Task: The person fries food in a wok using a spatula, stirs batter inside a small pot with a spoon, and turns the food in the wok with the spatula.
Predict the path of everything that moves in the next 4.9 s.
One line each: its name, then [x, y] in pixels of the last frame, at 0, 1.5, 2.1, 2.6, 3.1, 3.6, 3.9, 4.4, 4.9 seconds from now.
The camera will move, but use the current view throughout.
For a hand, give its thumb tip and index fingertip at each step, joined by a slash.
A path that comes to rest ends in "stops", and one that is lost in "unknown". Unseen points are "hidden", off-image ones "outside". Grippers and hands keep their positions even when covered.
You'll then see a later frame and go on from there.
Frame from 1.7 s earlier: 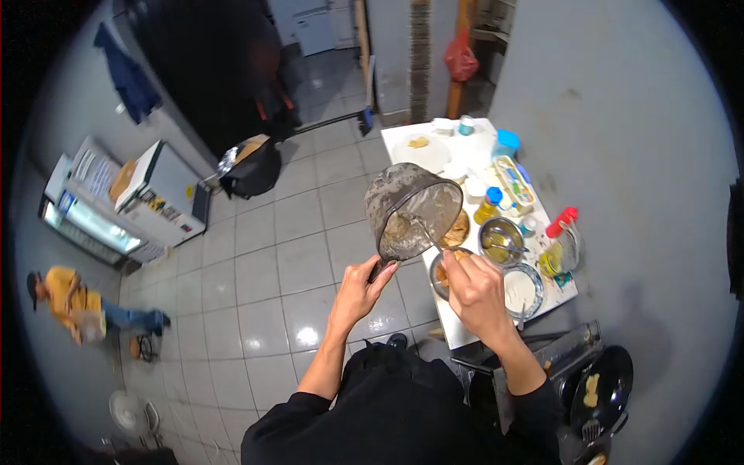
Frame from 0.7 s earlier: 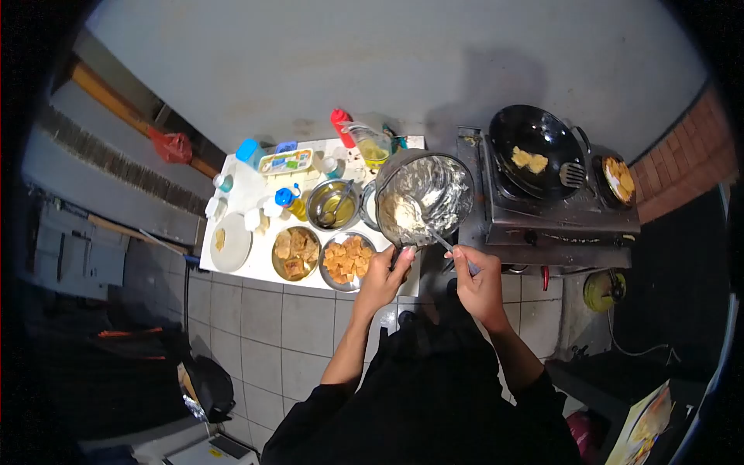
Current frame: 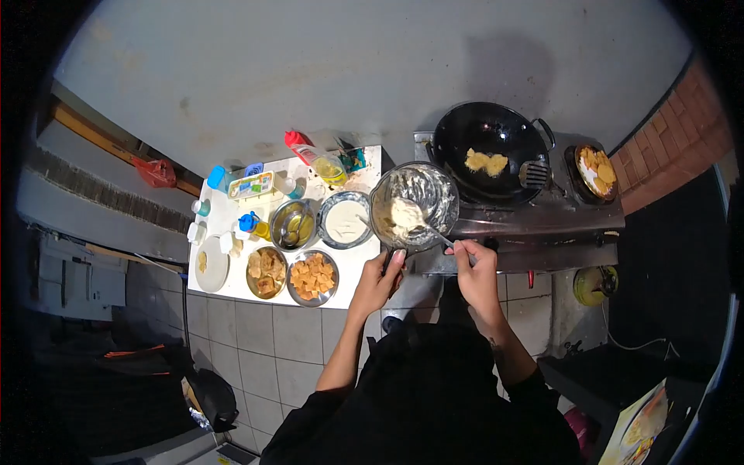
small metal pot with handle: [414, 207] [441, 182] [424, 196] [427, 196] [435, 200] [440, 206] [428, 208] [439, 211] [441, 218]
metal spoon: [432, 230] [471, 193] [461, 209] [465, 225] [478, 223] [473, 203] [475, 220] [474, 208] [480, 225]
left hand: [402, 254]/[402, 272] [438, 227]/[438, 248] [425, 241]/[428, 261] [434, 242]/[434, 262] [436, 243]/[436, 265] [439, 251]/[437, 273] [428, 252]/[429, 275] [436, 255]/[434, 279] [439, 257]/[434, 282]
right hand: [456, 247]/[448, 253] [493, 213]/[494, 219] [483, 226]/[482, 222] [482, 242]/[482, 243] [490, 231]/[493, 232] [490, 220]/[491, 218] [493, 232]/[478, 216] [491, 217]/[477, 201] [504, 240]/[489, 228]

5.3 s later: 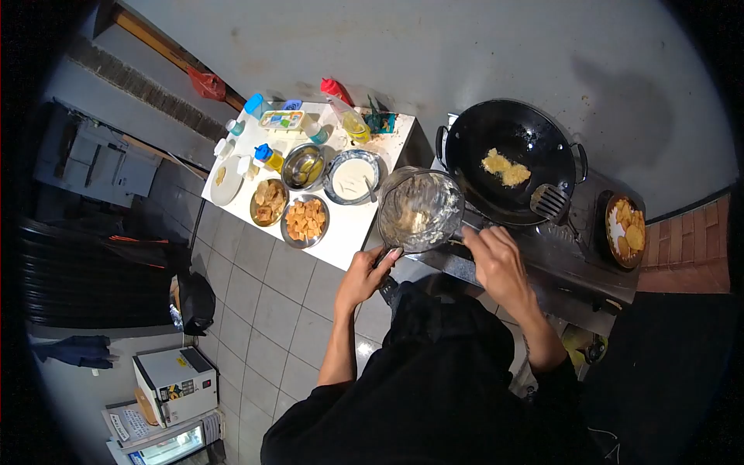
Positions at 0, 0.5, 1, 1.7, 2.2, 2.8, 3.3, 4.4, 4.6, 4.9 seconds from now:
small metal pot with handle: [420, 210] [405, 215] [388, 237] [357, 238] [347, 230] [340, 224] stops
metal spoon: [445, 229] [424, 232] [400, 254] [354, 259] [348, 202] stops
slotted metal spatula: [550, 202] [550, 202] [550, 202] [550, 202] [550, 202] [550, 202] [550, 202] [542, 176] [536, 154] [507, 163]
left hand: [398, 252]/[385, 270] [384, 256]/[369, 274] [371, 272]/[364, 283] [350, 269]/[353, 285] [340, 256]/[348, 271] [355, 183]/[351, 181] [454, 133]/[448, 128] [441, 137]/[434, 135] stops
right hand: [478, 251]/[467, 232] [458, 256]/[448, 240] [425, 269]/[423, 266] [379, 263]/[380, 273] [385, 244]/[396, 239] [573, 385]/[531, 402] [644, 408]/[675, 365] [592, 238]/[598, 228] [585, 201]/[587, 199] [544, 173]/[546, 179]

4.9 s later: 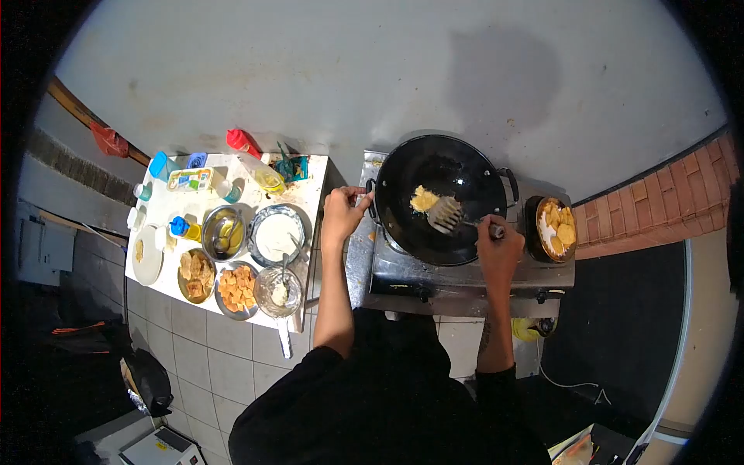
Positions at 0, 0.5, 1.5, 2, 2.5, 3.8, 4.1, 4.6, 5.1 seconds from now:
slotted metal spatula: [445, 214] [444, 216] [450, 190] [440, 192] [459, 212] [436, 200] [432, 208] [461, 216] [429, 217]
battered fritter piece: [422, 199] [422, 199] [422, 199] [409, 206] [451, 199] stops
battered fritter piece: [438, 208] [438, 208] [438, 208] [428, 208] [440, 197] [408, 196] [408, 203] [428, 205] [428, 205]
right hand: [484, 219]/[486, 222] [469, 200]/[471, 211] [481, 204]/[478, 206] [480, 199]/[474, 203] [492, 225]/[492, 224] [491, 196]/[481, 206] [488, 203]/[479, 214] [504, 212]/[499, 220] [480, 219]/[475, 228]

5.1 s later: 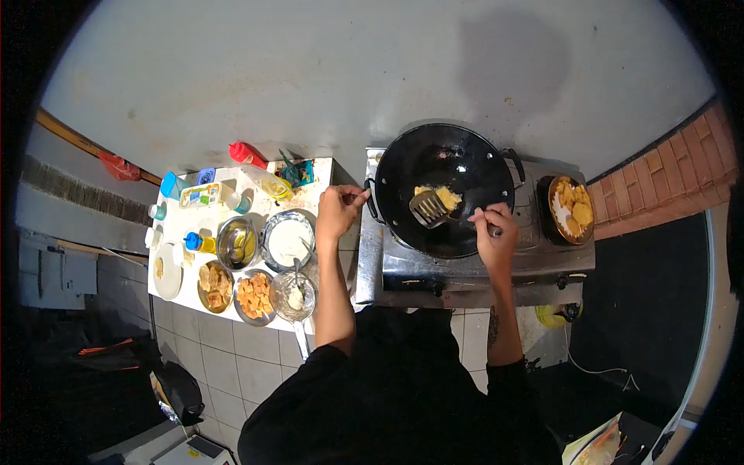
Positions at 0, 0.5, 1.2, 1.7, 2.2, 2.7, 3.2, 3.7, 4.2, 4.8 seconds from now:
slotted metal spatula: [429, 209] [429, 211] [442, 218] [482, 194] [503, 174] [483, 180] [449, 192] [439, 186] [455, 199] [443, 203]
battered fritter piece: [449, 199] [449, 199] [449, 199] [449, 199] [449, 199] [449, 199] [420, 192] [428, 198] [452, 204] [452, 204]
battered fritter piece: [423, 194] [423, 194] [440, 199] [494, 209] stops
left hand: [368, 193]/[360, 194] [368, 195]/[358, 196] [367, 191]/[360, 194] [350, 193]/[343, 194] [372, 202]/[361, 204] [368, 204]/[358, 206] [371, 203]/[359, 210] [357, 200]/[347, 206] [366, 206]/[356, 211] [374, 203]/[363, 208]
right hand: [482, 206]/[478, 217] [485, 206]/[472, 222] [494, 206]/[482, 224] [508, 208]/[506, 220] [495, 183]/[509, 190] [493, 180]/[501, 184] [490, 171]/[481, 185] [481, 178]/[473, 185] [503, 180]/[493, 197] [482, 206]/[486, 218]

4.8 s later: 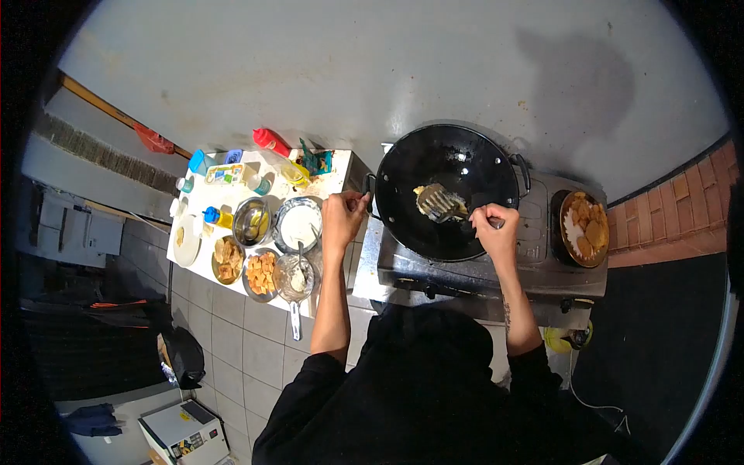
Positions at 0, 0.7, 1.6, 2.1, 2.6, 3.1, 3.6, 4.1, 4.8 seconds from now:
slotted metal spatula: [438, 203] [438, 204] [441, 206] [439, 199] [439, 191] [429, 197] [434, 208] [463, 200] [458, 195]
right hand: [478, 211]/[481, 224] [476, 204]/[482, 218] [480, 199]/[481, 212] [477, 202]/[478, 213] [468, 217]/[474, 219] [444, 258]/[448, 255] [447, 272]/[452, 271] [477, 223]/[481, 226] [466, 213]/[472, 216]

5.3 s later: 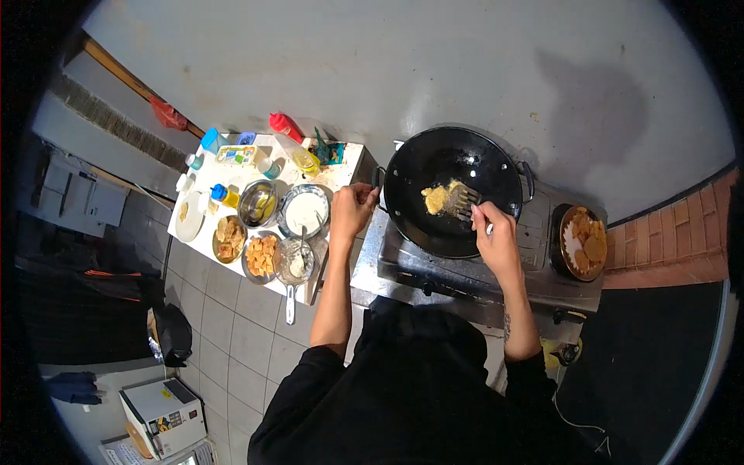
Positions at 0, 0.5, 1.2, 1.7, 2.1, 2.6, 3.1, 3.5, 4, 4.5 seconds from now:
slotted metal spatula: [462, 201] [446, 186] [418, 181] [457, 196] [431, 208] [444, 206] [452, 206] [448, 208] [448, 202] [453, 207]
battered fritter piece: [435, 199] [415, 187] [398, 180] [426, 192] [426, 192] [426, 192] [426, 192] [438, 195] stops
battered fritter piece: [456, 189] [438, 181] [438, 181] [438, 181] [438, 181] [447, 170] [435, 165] stops
left hand: [376, 191]/[367, 189] [375, 189]/[367, 188] [375, 184]/[368, 189] [366, 176]/[361, 182] [374, 184]/[367, 188] stops
right hand: [473, 211]/[477, 216] [476, 187]/[471, 200] [456, 196]/[451, 208] [502, 206]/[491, 222] [480, 203]/[470, 225] [491, 206]/[483, 225] [500, 195]/[491, 214] [492, 196]/[486, 218] [490, 196]/[485, 218] [498, 196]/[491, 217]

